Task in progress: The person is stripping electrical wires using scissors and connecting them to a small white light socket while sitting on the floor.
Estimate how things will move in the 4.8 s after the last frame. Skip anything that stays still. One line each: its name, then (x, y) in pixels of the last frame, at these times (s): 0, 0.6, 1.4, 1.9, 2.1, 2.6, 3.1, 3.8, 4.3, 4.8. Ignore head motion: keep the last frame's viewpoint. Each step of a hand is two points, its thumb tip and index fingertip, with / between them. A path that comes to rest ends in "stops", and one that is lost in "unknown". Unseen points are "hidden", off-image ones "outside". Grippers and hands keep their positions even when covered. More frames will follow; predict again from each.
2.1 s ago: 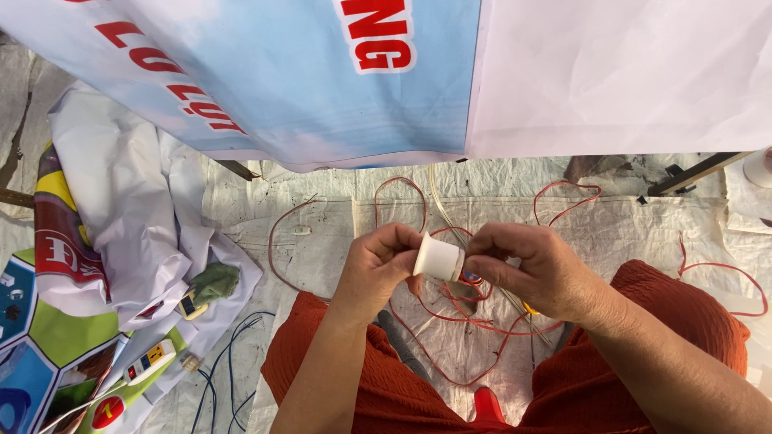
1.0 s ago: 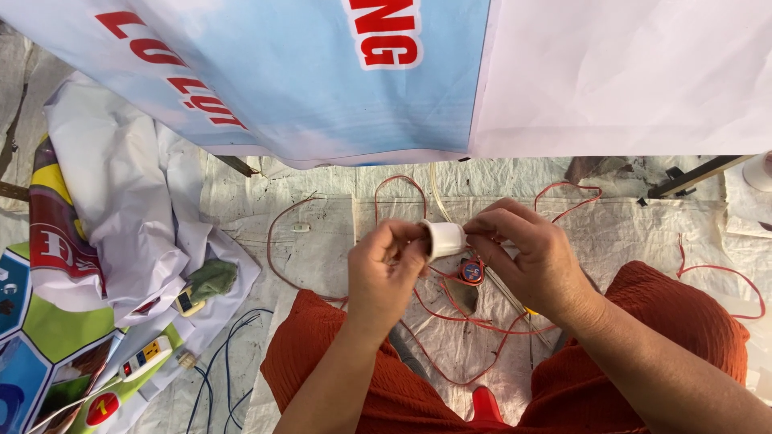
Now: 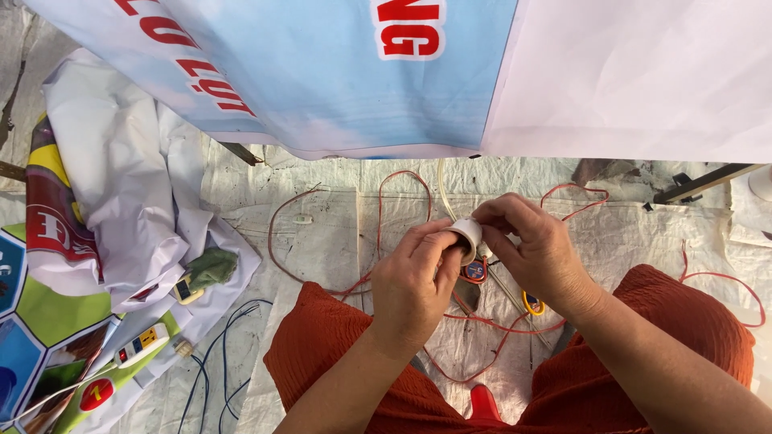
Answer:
small white light socket: (466, 239) (463, 246) (469, 248) (472, 247) (466, 246) (476, 238) (475, 244) (476, 251) (470, 239) (470, 244)
left hand: (459, 248)/(455, 241) (455, 243)/(454, 246) (486, 255)/(473, 221) (470, 251)/(473, 220) (471, 251)/(470, 218) (468, 258)/(458, 215) (457, 245)/(456, 238) (469, 243)/(466, 243) (479, 256)/(466, 217) (475, 263)/(471, 227)
right hand: (478, 229)/(476, 216) (474, 237)/(468, 227) (479, 237)/(476, 204) (487, 243)/(494, 210) (488, 239)/(493, 209) (486, 228)/(483, 209) (487, 234)/(484, 221) (497, 240)/(502, 234) (491, 233)/(479, 228) (491, 245)/(494, 244)

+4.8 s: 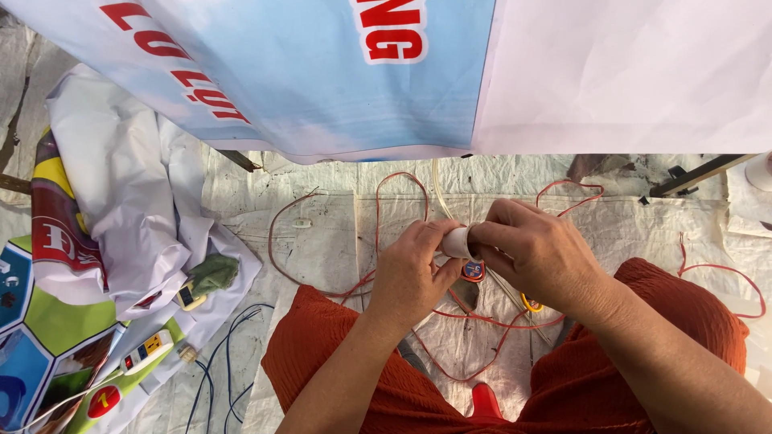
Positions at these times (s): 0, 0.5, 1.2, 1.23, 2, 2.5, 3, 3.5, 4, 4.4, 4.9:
left hand: (463, 261)/(458, 225) (463, 255)/(457, 223) (465, 250)/(451, 219) (465, 250)/(451, 218) (453, 243)/(452, 242) (458, 243)/(458, 244) (456, 247)/(455, 249) (454, 249)/(453, 252) (453, 261)/(448, 212) (463, 281)/(459, 221) (450, 271)/(452, 212)
right hand: (479, 242)/(482, 242) (479, 244)/(479, 239) (486, 239)/(474, 213) (483, 250)/(470, 209) (462, 256)/(465, 215) (459, 258)/(461, 217) (459, 259)/(463, 219) (455, 259)/(460, 219) (460, 250)/(464, 210) (455, 254)/(462, 215) (455, 285)/(452, 251)

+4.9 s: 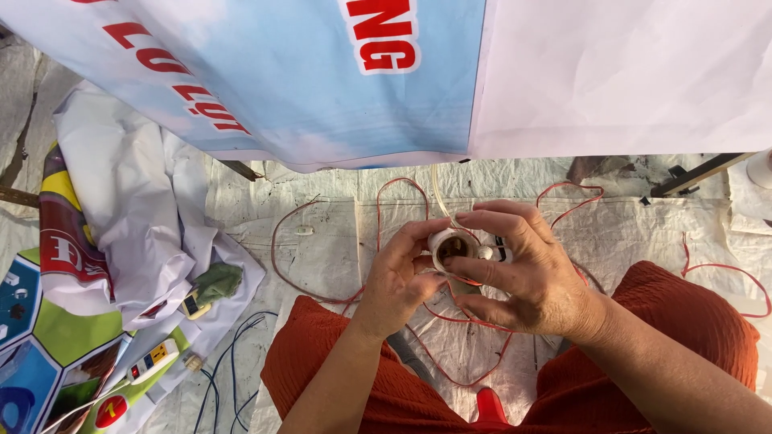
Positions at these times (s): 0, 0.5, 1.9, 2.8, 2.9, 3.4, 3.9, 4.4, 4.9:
small white light socket: (454, 250) (446, 248) (455, 243) (451, 250) (450, 249) (454, 252) (456, 264) (461, 264) (462, 264)
left hand: (446, 278)/(447, 218) (450, 273)/(442, 220) (464, 269)/(453, 222) (454, 266)/(455, 234) (454, 267)/(451, 232) (463, 271)/(457, 233) (475, 288)/(467, 246) (470, 289)/(468, 246) (468, 286)/(467, 246)
right hand: (451, 292)/(447, 258) (464, 266)/(457, 240) (471, 240)/(473, 237) (468, 252)/(467, 253) (466, 254)/(465, 252) (463, 255)/(463, 245) (459, 257)/(462, 262) (467, 266)/(473, 269) (465, 264)/(466, 263)

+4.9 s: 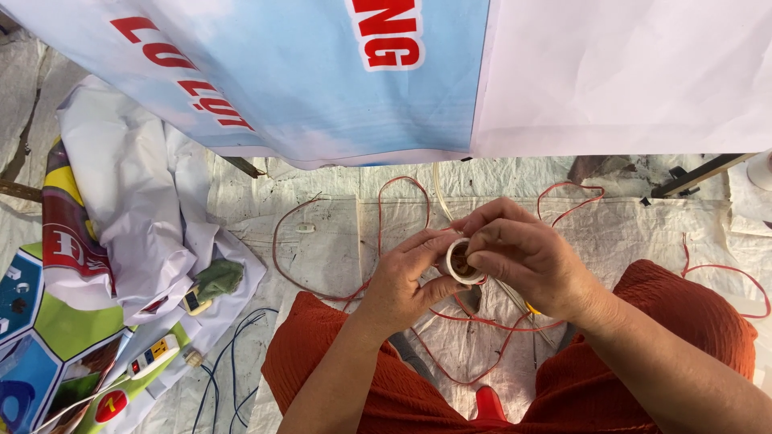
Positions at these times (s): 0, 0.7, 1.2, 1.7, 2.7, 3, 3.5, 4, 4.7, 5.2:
small white light socket: (464, 260) (466, 263) (462, 277) (457, 265) (461, 262) (463, 267) (461, 269) (458, 268) (455, 264) (462, 269)
left hand: (471, 282)/(469, 242) (472, 285)/(469, 244) (463, 296)/(464, 256) (463, 291)/(460, 248) (466, 285)/(462, 244) (471, 289)/(467, 245) (455, 267)/(476, 249) (452, 259)/(464, 251) (449, 257)/(457, 249) (458, 261)/(464, 256)
right hand: (468, 260)/(469, 259) (470, 263)/(470, 269) (474, 264)/(477, 281) (473, 273)/(473, 243) (473, 255)/(477, 252) (476, 249)/(482, 246) (472, 249)/(477, 250) (482, 237)/(486, 239) (473, 237)/(474, 241) (474, 247)/(471, 247)

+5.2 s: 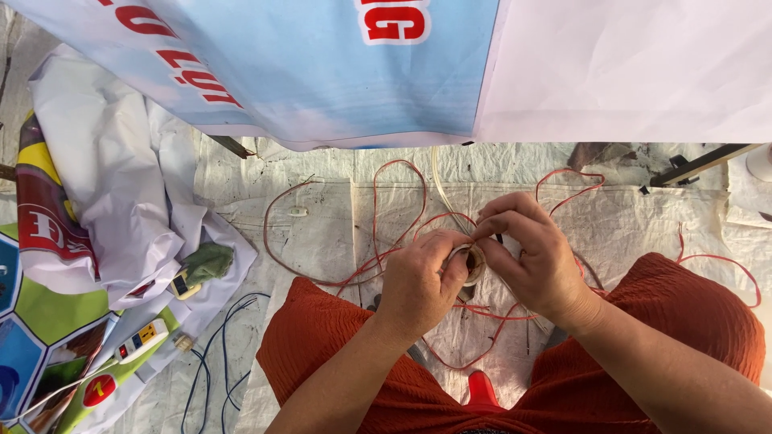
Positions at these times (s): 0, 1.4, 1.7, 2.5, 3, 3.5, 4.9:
small white light socket: (468, 260) (463, 252) (464, 252) (462, 248) (461, 250) (459, 247) (463, 252)
left hand: (464, 252)/(470, 247) (457, 248)/(459, 236) (458, 248)/(461, 235) (455, 246)/(458, 232) (458, 245)/(458, 235) (449, 245)/(453, 231) (456, 249)/(459, 236)

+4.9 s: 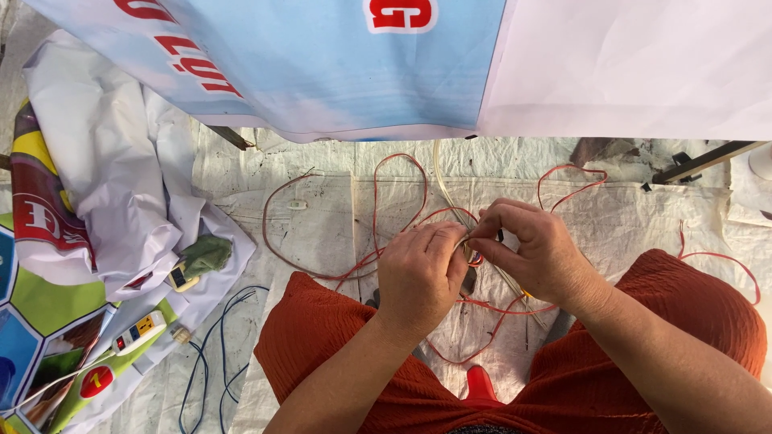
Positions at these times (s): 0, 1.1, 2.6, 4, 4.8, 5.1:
left hand: (458, 245)/(460, 232) (458, 245)/(452, 232) (473, 263)/(472, 244) (460, 274)/(472, 228) (458, 274)/(468, 215) (458, 274)/(469, 218)
right hand: (469, 243)/(482, 240) (471, 235)/(479, 237) (475, 233)/(481, 238) (474, 244)/(472, 240) stops

